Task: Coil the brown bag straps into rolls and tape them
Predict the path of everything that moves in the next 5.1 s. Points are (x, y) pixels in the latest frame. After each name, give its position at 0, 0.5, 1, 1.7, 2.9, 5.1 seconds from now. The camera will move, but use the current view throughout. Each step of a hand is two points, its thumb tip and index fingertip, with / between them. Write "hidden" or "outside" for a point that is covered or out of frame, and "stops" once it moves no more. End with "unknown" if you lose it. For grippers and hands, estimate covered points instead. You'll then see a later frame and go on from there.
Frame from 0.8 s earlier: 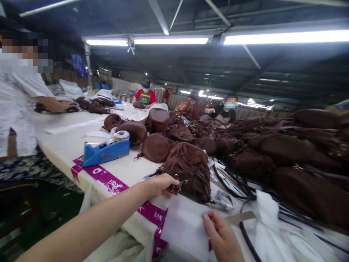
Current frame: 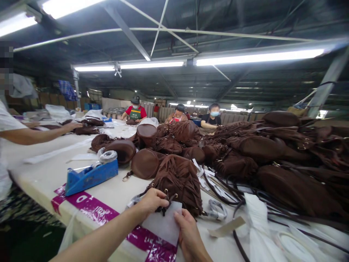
white wrapping sheet: (164, 224) (164, 219) (162, 220) (159, 224) (162, 216) hidden
left hand: (170, 205)/(169, 206) (165, 203)/(164, 197) (164, 202)/(166, 197) unknown
right hand: (174, 211)/(174, 210) (175, 201)/(173, 202) (171, 202)/(171, 208) (165, 208)/(171, 213) (164, 213)/(169, 202) outside

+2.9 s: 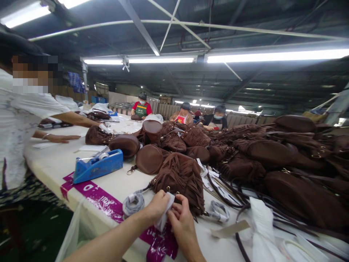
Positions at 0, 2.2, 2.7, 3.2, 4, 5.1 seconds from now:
white wrapping sheet: (165, 210) hidden (173, 207) (169, 209) stops
strip of clear tape: hidden outside (263, 232) (174, 206) (175, 210) (177, 202)
right hand: (168, 208)/(173, 198) outside (272, 247)/(277, 259) (175, 205)/(180, 212) (177, 206)/(180, 213) (173, 218)/(181, 202)

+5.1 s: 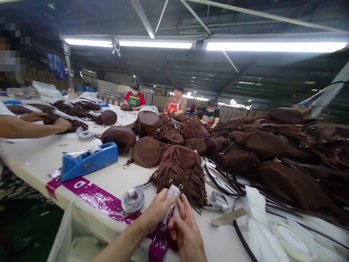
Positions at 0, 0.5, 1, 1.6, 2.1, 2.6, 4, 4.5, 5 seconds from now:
brown drawstring bag: (181, 172) (180, 171) (179, 171) (180, 172) (182, 174) (183, 176) hidden hidden (108, 125)
white wrapping sheet: (171, 200) (169, 199) (167, 196) (167, 198) (169, 203) (172, 209) hidden hidden (128, 112)
strip of clear tape: (178, 196) (182, 210) (175, 203) (175, 205) hidden hidden hidden hidden hidden
left hand: (177, 196)/(174, 199) (176, 193)/(172, 197) (178, 191)/(172, 195) (176, 193)/(172, 197) (180, 198)/(179, 197) (180, 205)/(172, 198) unknown
right hand: (176, 213)/(182, 195) (185, 220)/(182, 220) (182, 197)/(177, 201) (175, 210)/(178, 212) (171, 204)/(171, 199) (179, 213)/(171, 201) unknown

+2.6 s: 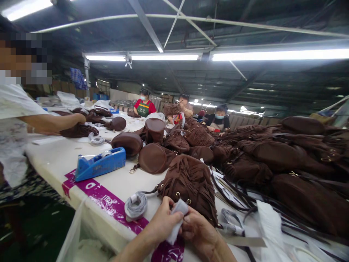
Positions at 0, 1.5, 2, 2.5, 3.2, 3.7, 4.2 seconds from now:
brown drawstring bag: (189, 185) hidden hidden (119, 131) stops
white wrapping sheet: (177, 218) hidden hidden (138, 119) stops
brown drawstring bag with buckle: (154, 158) (154, 158) (154, 158) (158, 156) (157, 152) (180, 121) (199, 132)
bag strap in translucent sleeve: hidden hidden hidden hidden hidden (181, 148) (201, 160)

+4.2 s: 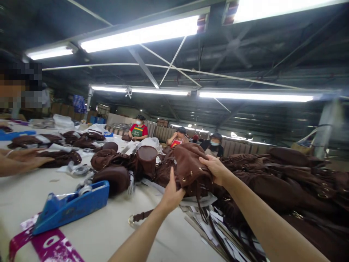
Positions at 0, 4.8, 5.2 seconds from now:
brown drawstring bag with buckle: (189, 169) (144, 197) (146, 195)
bag strap in translucent sleeve: (194, 202) outside outside
left hand: (188, 194)/(173, 168) (135, 219)/(146, 214) outside
right hand: (196, 159)/(197, 158) outside outside

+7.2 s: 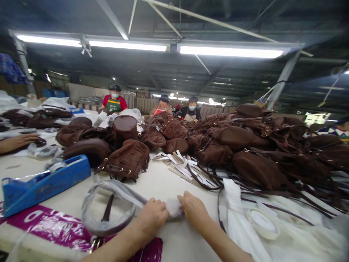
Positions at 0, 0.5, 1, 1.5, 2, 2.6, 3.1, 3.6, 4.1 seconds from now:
bag strap in translucent sleeve: (137, 201) (138, 199) (136, 207) (133, 208) (135, 207) (132, 203) (134, 191) (139, 190) (138, 192)
left hand: (165, 217)/(165, 221) (172, 215)/(173, 220) (174, 218)/(179, 216) (173, 216)/(176, 215) (179, 215)/(179, 213) (162, 211)/(168, 205) (168, 206)/(179, 194) (171, 209)/(179, 205) (178, 210)/(176, 207)
right hand: (184, 206)/(179, 207) (178, 199)/(175, 202) (181, 203)/(179, 201) (180, 199)/(174, 200) (180, 201)/(176, 202) (179, 201)/(174, 206) (176, 200)/(178, 207) (179, 199)/(179, 197) (189, 195)/(183, 198)

